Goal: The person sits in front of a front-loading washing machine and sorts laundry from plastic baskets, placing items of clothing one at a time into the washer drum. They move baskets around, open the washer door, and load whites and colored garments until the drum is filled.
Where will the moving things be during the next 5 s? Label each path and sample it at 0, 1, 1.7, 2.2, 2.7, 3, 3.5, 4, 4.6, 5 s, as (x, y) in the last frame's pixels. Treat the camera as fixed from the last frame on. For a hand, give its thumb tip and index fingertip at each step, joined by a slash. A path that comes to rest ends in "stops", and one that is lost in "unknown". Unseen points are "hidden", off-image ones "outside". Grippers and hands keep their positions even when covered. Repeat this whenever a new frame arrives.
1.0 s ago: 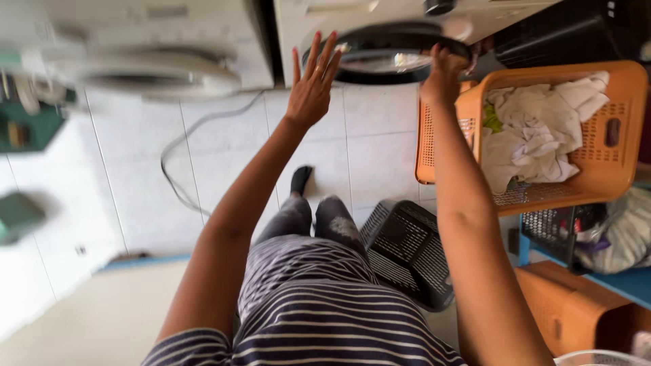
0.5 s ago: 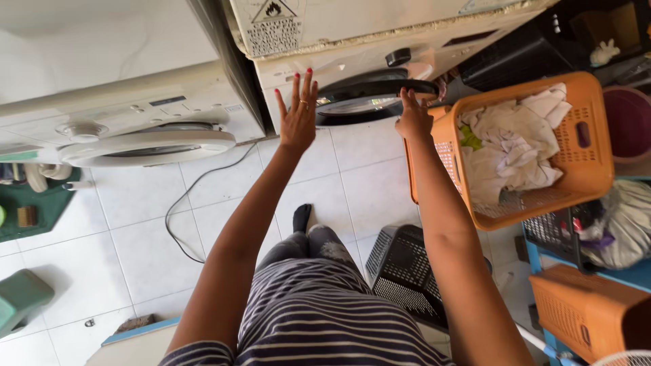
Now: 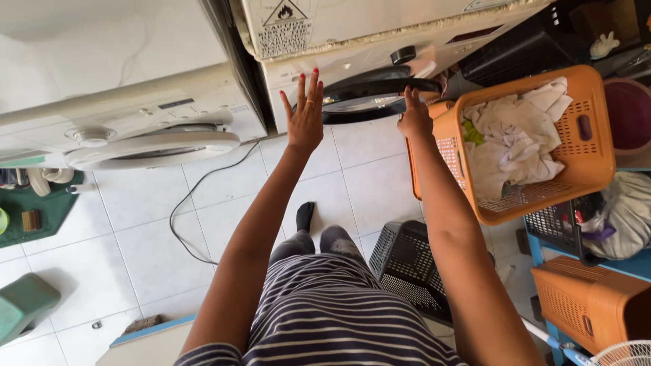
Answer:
round black washer door: (376, 97) (364, 94) (366, 95) (364, 98) (365, 99) (364, 97) (354, 93) stops
black perforated laundry basket: (415, 269) (415, 269) (415, 269) (415, 269) (415, 269) (415, 269) (415, 269) (415, 269) (463, 255) (460, 261)
left hand: (309, 106)/(324, 69) (361, 97)/(369, 67) (358, 128)/(370, 82) (359, 134)/(371, 86) (358, 139)/(364, 96) (356, 139)/(352, 109) (389, 129)/(394, 121) (463, 183)/(474, 164) (450, 183)/(455, 167) unknown
right hand: (398, 112)/(405, 70) (384, 99)/(409, 51) (404, 159)/(409, 138) (414, 171)/(422, 157) (407, 159)/(416, 146) (417, 179)/(424, 169) (460, 155)/(487, 150) (493, 237)/(501, 246) (403, 232)/(418, 218) (428, 265)/(439, 254)

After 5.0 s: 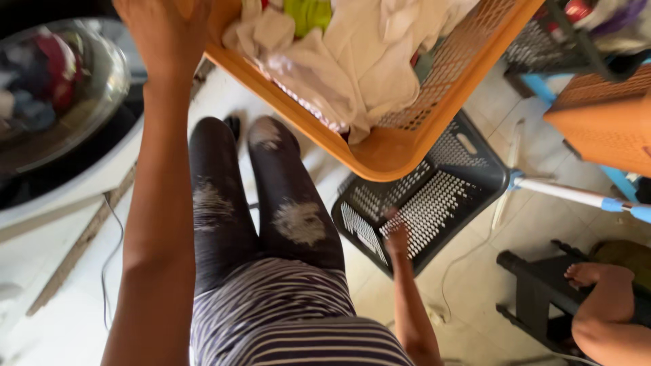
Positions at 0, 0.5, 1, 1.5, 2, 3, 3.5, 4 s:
orange basket of white laundry: outside (379, 14) (368, 11) (323, 48) (311, 81) (299, 103) stops
black perforated laundry basket: (422, 198) (432, 212) stops
white sock: hidden hidden hidden hidden (350, 77) (344, 117) (530, 200) (408, 174)
right hand: (393, 217)/(400, 194) (315, 126)/(338, 95) (336, 112)/(351, 109) (288, 169)/(291, 159) (318, 126)/(314, 106) (373, 86)/(376, 77) (534, 175)/(576, 171) (438, 127)/(460, 120)

